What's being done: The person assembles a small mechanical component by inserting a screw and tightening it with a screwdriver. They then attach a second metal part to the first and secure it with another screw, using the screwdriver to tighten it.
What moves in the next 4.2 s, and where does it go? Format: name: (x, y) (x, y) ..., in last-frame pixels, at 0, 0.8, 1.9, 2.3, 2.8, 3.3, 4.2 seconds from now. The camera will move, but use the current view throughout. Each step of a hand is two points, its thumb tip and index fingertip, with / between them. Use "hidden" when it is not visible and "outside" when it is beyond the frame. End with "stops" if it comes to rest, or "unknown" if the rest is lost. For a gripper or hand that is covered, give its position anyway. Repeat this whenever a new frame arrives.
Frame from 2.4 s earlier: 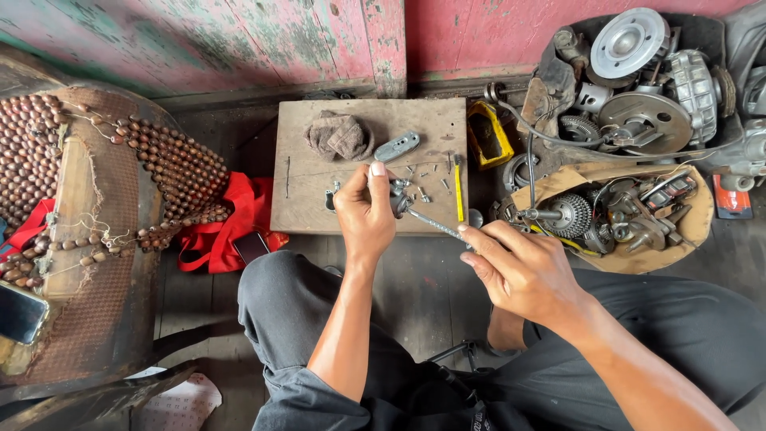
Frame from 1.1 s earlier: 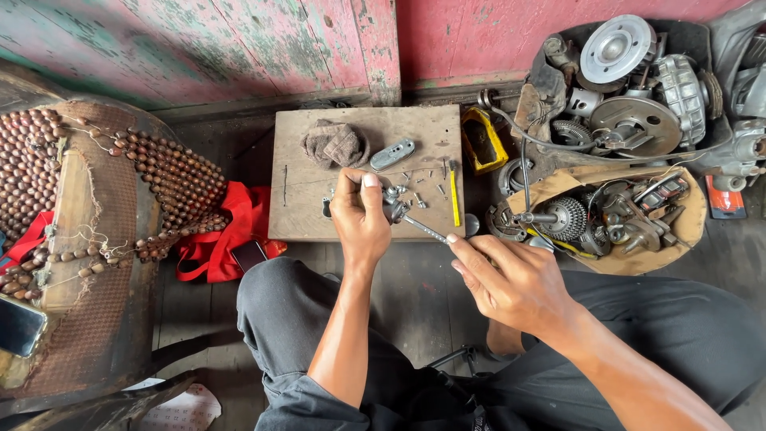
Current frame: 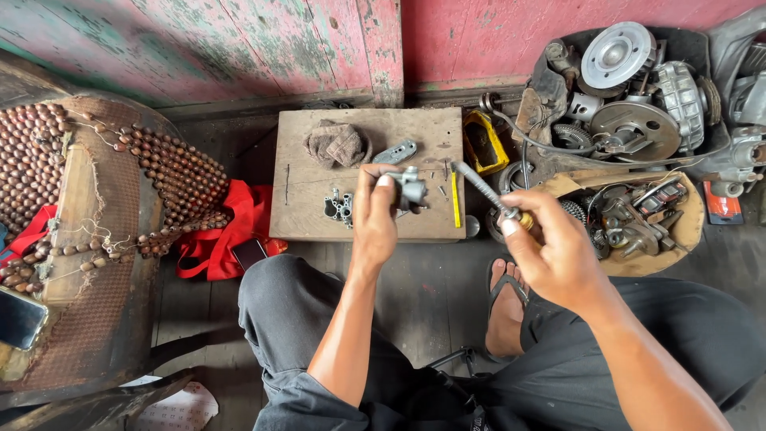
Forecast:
screwdriver with yellow handle: (500, 206) (475, 206) (439, 228) (436, 230) (435, 231) (433, 236) (432, 239)
metal carburetor bowl with cream float: (407, 188) (426, 197) (377, 193) (375, 194) stops
left hand: (387, 179)/(406, 171) (410, 176)/(425, 186) (364, 160)/(375, 177) (357, 158)/(376, 177) (360, 161)/(372, 180) (362, 164)/(369, 181) (366, 167)/(370, 186)
right hand: (511, 227)/(502, 203) (470, 235)/(475, 200) (456, 239)/(439, 228) (462, 243)/(437, 229) (464, 248)/(437, 233) (457, 251)/(432, 237) (441, 255)/(425, 234)

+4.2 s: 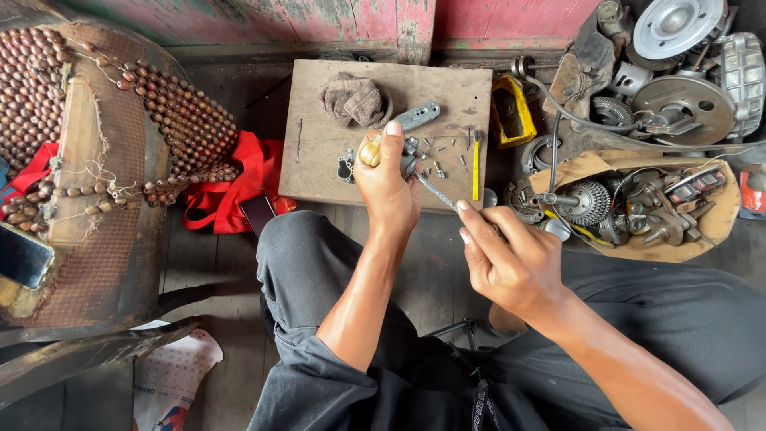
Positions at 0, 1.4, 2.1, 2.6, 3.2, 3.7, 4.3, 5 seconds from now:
screwdriver with yellow handle: (462, 212) (424, 249) (430, 208) (463, 159) hidden hidden (452, 169) (452, 169)
metal carburetor bowl with cream float: (395, 158) (347, 191) (312, 181) (336, 174) (340, 173) (372, 167) (472, 125) (493, 131)
left hand: (393, 126)/(395, 149) (335, 166)/(333, 188) (285, 163)/(300, 177) (306, 164)/(320, 168) (315, 167)/(324, 162) (350, 161)/(355, 154) (359, 136)/(324, 134) (371, 170)/(335, 157)
right hand: (470, 230)/(455, 206) (424, 252)/(410, 240) (441, 220)/(429, 207) (449, 183)/(456, 170) (434, 166)/(443, 148) (383, 184)/(380, 154) (484, 147)/(489, 107) (513, 145)/(506, 111)

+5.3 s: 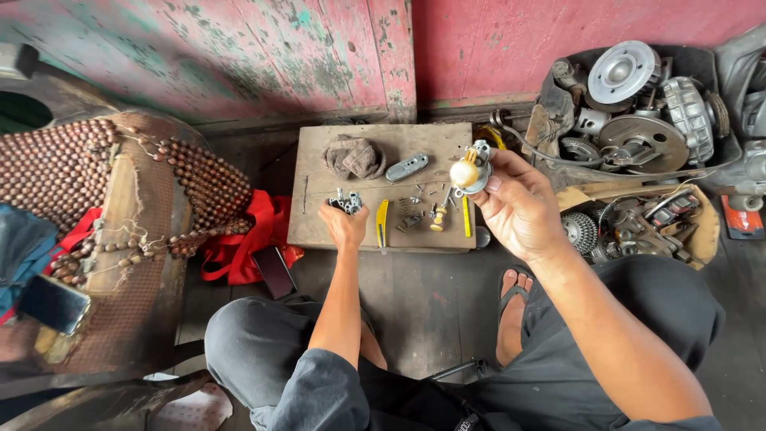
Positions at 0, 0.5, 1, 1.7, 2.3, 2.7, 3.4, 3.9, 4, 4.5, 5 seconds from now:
metal carburetor bowl with cream float: (470, 170) (492, 177) (499, 177) (487, 197) (455, 209) (453, 211) (446, 211) (449, 210) (450, 210) (447, 209) (444, 209)
gray metal carburetor body: (347, 204) (391, 198) (410, 191) (418, 189) (408, 195) (412, 197) (418, 200) (426, 208) (430, 211) (438, 222) (441, 226)
left hand: (364, 209)/(329, 202) (371, 175)/(378, 180) (408, 196)/(411, 180) (395, 185)/(409, 164) (416, 214)/(408, 161) (417, 217)/(410, 163) (430, 217)/(418, 165) (429, 214)/(428, 174) (429, 214)/(435, 181) (425, 208)/(443, 188) (424, 206)/(439, 187)
right hand: (490, 182)/(483, 157) (511, 189)/(501, 161) (520, 190)/(511, 158) (509, 209)/(510, 180) (470, 223)/(473, 193) (463, 224)/(466, 194) (455, 224)/(458, 199) (449, 219)/(452, 195) (449, 218)/(452, 194) (444, 215)/(448, 194) (442, 216)/(445, 197)

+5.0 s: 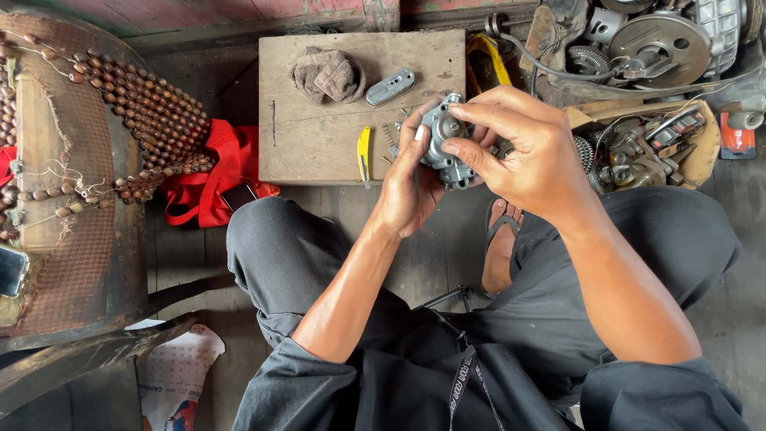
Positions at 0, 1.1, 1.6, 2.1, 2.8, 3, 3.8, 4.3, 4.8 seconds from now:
metal carburetor bowl with cream float: (444, 131) (436, 140) (434, 142) (412, 139) (311, 141) (318, 137) (344, 133) (385, 153) (411, 163)
gray metal carburetor body: (448, 151) (447, 161) (443, 162) (433, 147) (337, 137) (344, 131) (367, 127) (402, 149) (396, 155)
small silver screw: hidden hidden hidden hidden hidden hidden hidden (444, 13) (406, 140)
left hand: (418, 128)/(434, 103) (420, 132)/(441, 130) (426, 133)/(439, 125) (406, 128)/(415, 127) (299, 132)/(312, 140) (306, 126)/(322, 139) (333, 124)/(346, 112) (382, 149)/(387, 124) (419, 166)/(389, 133)
right hand: (444, 139)/(449, 114) (438, 152)/(435, 128) (433, 152)/(431, 132) (445, 130)/(444, 100) (445, 102)/(440, 97) (459, 117)/(455, 117) (445, 130)/(446, 127) (444, 15)/(446, 24) (412, 140)/(410, 125)

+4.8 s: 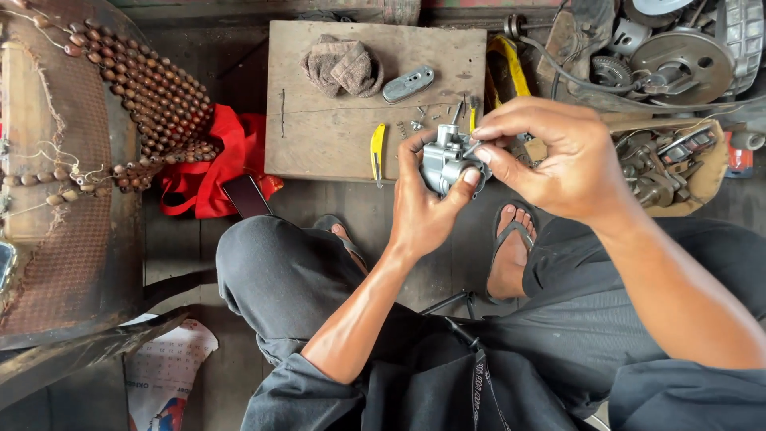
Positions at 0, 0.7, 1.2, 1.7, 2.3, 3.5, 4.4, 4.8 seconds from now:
gray metal carburetor body: (444, 162) (448, 161) (451, 160) (447, 159) (450, 157) (458, 153) stops
left hand: (472, 176)/(434, 137) (480, 175)/(441, 138) (494, 185)/(443, 136) (492, 182)/(443, 136) (490, 184)/(448, 139) (491, 186)/(455, 145) stops

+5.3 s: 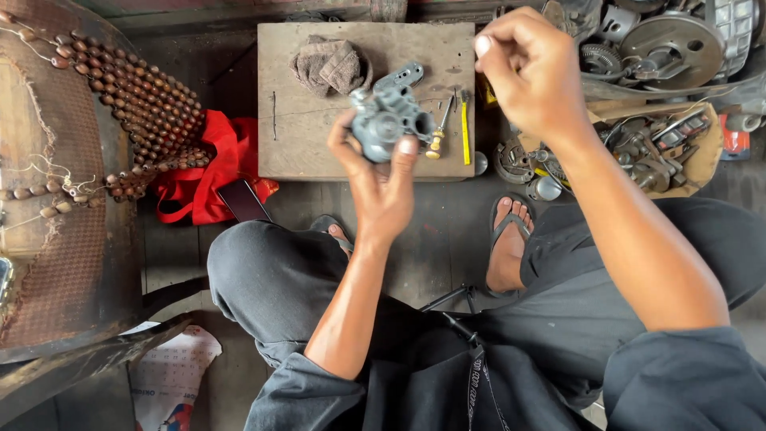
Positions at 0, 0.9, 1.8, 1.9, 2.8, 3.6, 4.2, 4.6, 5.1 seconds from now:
metal carburetor bowl with cream float: (381, 129) (330, 132) (401, 133) (410, 132) (472, 135) (480, 135) (484, 130) (445, 112) (383, 98)
gray metal carburetor body: (400, 115) (353, 115) (426, 125) (436, 125) (488, 126) (495, 125) (500, 125) (470, 112) (421, 104)
small silver screw: hidden (428, 114) (455, 37) (456, 73) (495, 161) (503, 157) (505, 155) hidden hidden
left hand: (407, 142)/(358, 115) (348, 148)/(304, 111) (404, 169)/(380, 103) (410, 166)/(388, 101) (467, 167)/(453, 95) (473, 180)/(460, 98) (459, 141)/(472, 98) (415, 124)/(433, 85) (389, 120)/(371, 68)
right hand: (481, 42)/(477, 55) (435, 113)/(428, 109) (462, 33)/(460, 29) (468, 68)/(461, 64) (504, 162)/(498, 150) (504, 160)/(515, 150) (498, 162)/(524, 152) (522, 94)/(518, 102) (454, 130)/(446, 118)

